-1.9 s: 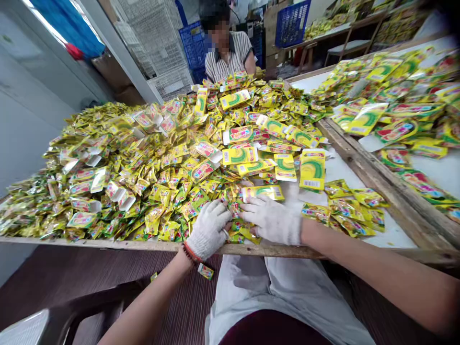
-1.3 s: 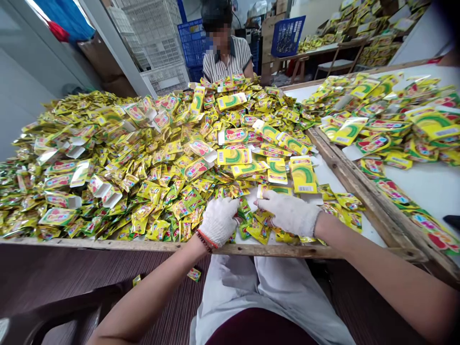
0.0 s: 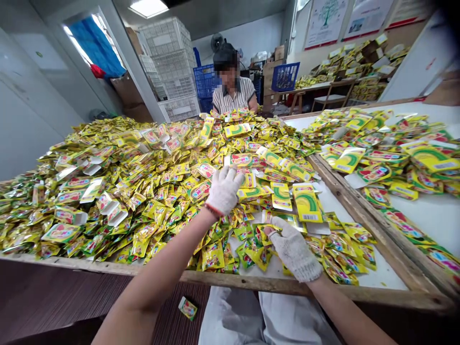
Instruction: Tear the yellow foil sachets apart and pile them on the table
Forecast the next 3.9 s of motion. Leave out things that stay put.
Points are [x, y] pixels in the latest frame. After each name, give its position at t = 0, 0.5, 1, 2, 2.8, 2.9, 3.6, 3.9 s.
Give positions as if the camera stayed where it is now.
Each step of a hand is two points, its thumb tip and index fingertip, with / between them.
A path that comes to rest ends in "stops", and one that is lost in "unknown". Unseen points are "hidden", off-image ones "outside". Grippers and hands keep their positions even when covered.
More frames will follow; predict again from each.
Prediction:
yellow printed carton: [244, 180] [237, 242] [237, 242] [250, 255] [250, 250] [253, 251] [251, 253] hidden
bunch of yellow foil sachets: [267, 231] [270, 234] [269, 236] [267, 251] [263, 242] hidden hidden hidden
left hand: [236, 192]/[246, 176] [228, 234]/[240, 233] [232, 254]/[237, 229] [238, 260]/[251, 237] [238, 258]/[249, 233] [241, 259]/[252, 233] [248, 252]/[243, 241] [234, 238]/[233, 236]
right hand: [266, 226]/[262, 221] [268, 230]/[261, 221] [274, 229]/[269, 224] [267, 246]/[263, 244] [264, 243]/[264, 235] [266, 244]/[266, 249] [261, 251]/[269, 262] unknown

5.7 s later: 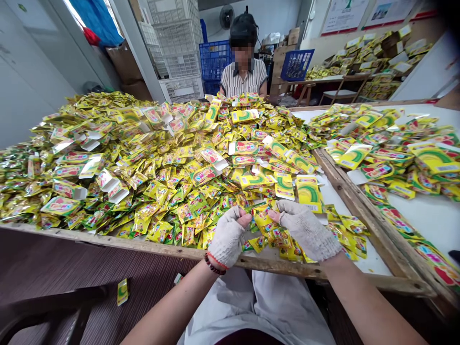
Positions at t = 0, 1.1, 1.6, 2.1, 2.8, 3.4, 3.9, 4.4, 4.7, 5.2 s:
yellow printed carton: [256, 180] [261, 176] [250, 217] [253, 226] [252, 220] [256, 214] [442, 99] hidden hidden hidden
bunch of yellow foil sachets: [262, 216] [281, 208] [275, 214] [273, 226] [273, 232] hidden hidden hidden hidden hidden
left hand: [253, 215]/[245, 218] [251, 191]/[257, 179] [248, 227]/[248, 199] [241, 233]/[252, 213] [241, 230]/[249, 208] [258, 222]/[251, 204] [238, 211]/[237, 214] [247, 239]/[238, 231] [246, 236]/[245, 228] [245, 225]/[238, 220]
right hand: [268, 210]/[276, 219] [287, 209]/[284, 202] [277, 207]/[272, 203] [269, 219]/[265, 215] [271, 218]/[265, 216] [265, 215]/[270, 224] [370, 178]/[353, 167] [279, 243]/[273, 233] [282, 240]/[279, 230] unknown

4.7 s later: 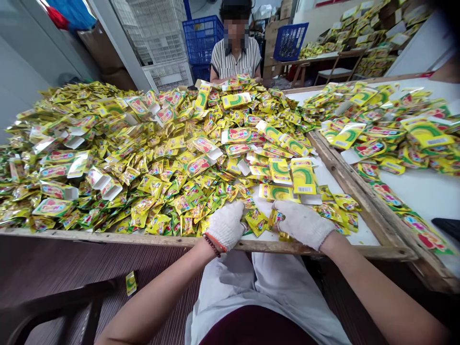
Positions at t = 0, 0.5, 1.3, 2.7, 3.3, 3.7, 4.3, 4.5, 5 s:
yellow printed carton: [198, 166] [198, 166] [195, 164] [245, 212] [250, 214] [271, 175] [363, 154] [413, 142] [413, 142]
bunch of yellow foil sachets: [275, 219] [270, 214] [263, 204] [261, 205] hidden hidden hidden hidden hidden
bunch of yellow foil sachets: hidden hidden hidden hidden hidden hidden hidden [263, 225] [250, 207]
left hand: [243, 222]/[242, 214] [241, 211]/[235, 207] [224, 178]/[221, 171] [238, 224]/[244, 202] [247, 223]/[250, 198] [229, 188]/[225, 180] [208, 198]/[217, 194] [208, 199]/[212, 199] [243, 209]/[236, 208]

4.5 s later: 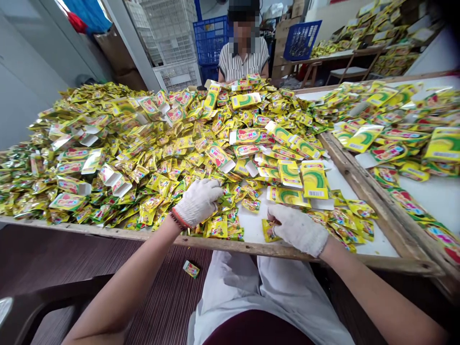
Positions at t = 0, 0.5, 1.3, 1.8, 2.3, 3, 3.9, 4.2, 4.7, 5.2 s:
yellow printed carton: [219, 157] [219, 157] [218, 159] [240, 209] [250, 212] [253, 216] [279, 190] hidden hidden hidden
bunch of yellow foil sachets: [270, 228] [259, 209] [265, 205] [265, 207] [265, 206] hidden hidden hidden hidden hidden
bunch of yellow foil sachets: hidden hidden hidden hidden hidden hidden hidden hidden [260, 205] [251, 210]
left hand: [215, 199]/[219, 200] [251, 211]/[244, 210] [217, 161]/[225, 151] [241, 220]/[241, 199] [248, 223]/[246, 204] [249, 225]/[249, 205] [241, 204]/[237, 194] [224, 195]/[223, 193] [232, 195]/[228, 199] [252, 208]/[243, 203]
right hand: [273, 227]/[270, 221] [261, 205]/[265, 208] [264, 202]/[262, 197] [264, 201]/[265, 202] [261, 206]/[262, 207] [266, 211]/[267, 215] [295, 186]/[298, 196] [285, 180]/[282, 181] [265, 199]/[262, 202] [262, 205]/[259, 208]

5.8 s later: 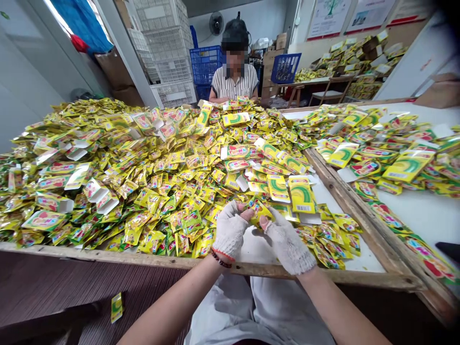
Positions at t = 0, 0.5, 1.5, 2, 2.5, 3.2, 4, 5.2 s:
yellow printed carton: [278, 188] [282, 184] [238, 212] [247, 230] [251, 234] [252, 232] [252, 233] hidden
bunch of yellow foil sachets: [257, 210] [253, 218] [245, 235] hidden hidden [269, 230] hidden hidden
left hand: [253, 209]/[246, 211] [276, 188]/[280, 184] [244, 198]/[239, 194] [243, 241]/[250, 213] [245, 246]/[252, 221] [243, 242]/[251, 217] [245, 241]/[252, 218] [194, 225]/[191, 220]

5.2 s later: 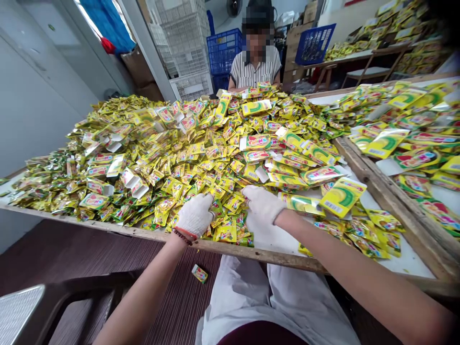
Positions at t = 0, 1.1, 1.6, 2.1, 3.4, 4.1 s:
yellow printed carton: [300, 203] [300, 203] [307, 196] [283, 198] [277, 216] [276, 229]
bunch of yellow foil sachets: hidden [281, 219] hidden hidden [293, 213] hidden
left hand: [214, 211]/[211, 206] [282, 219]/[282, 219] [296, 205]/[297, 199] [279, 215]/[264, 187] [268, 227]/[267, 205] [274, 225]/[270, 225]
right hand: [248, 201]/[242, 200] [283, 218]/[281, 208] unknown

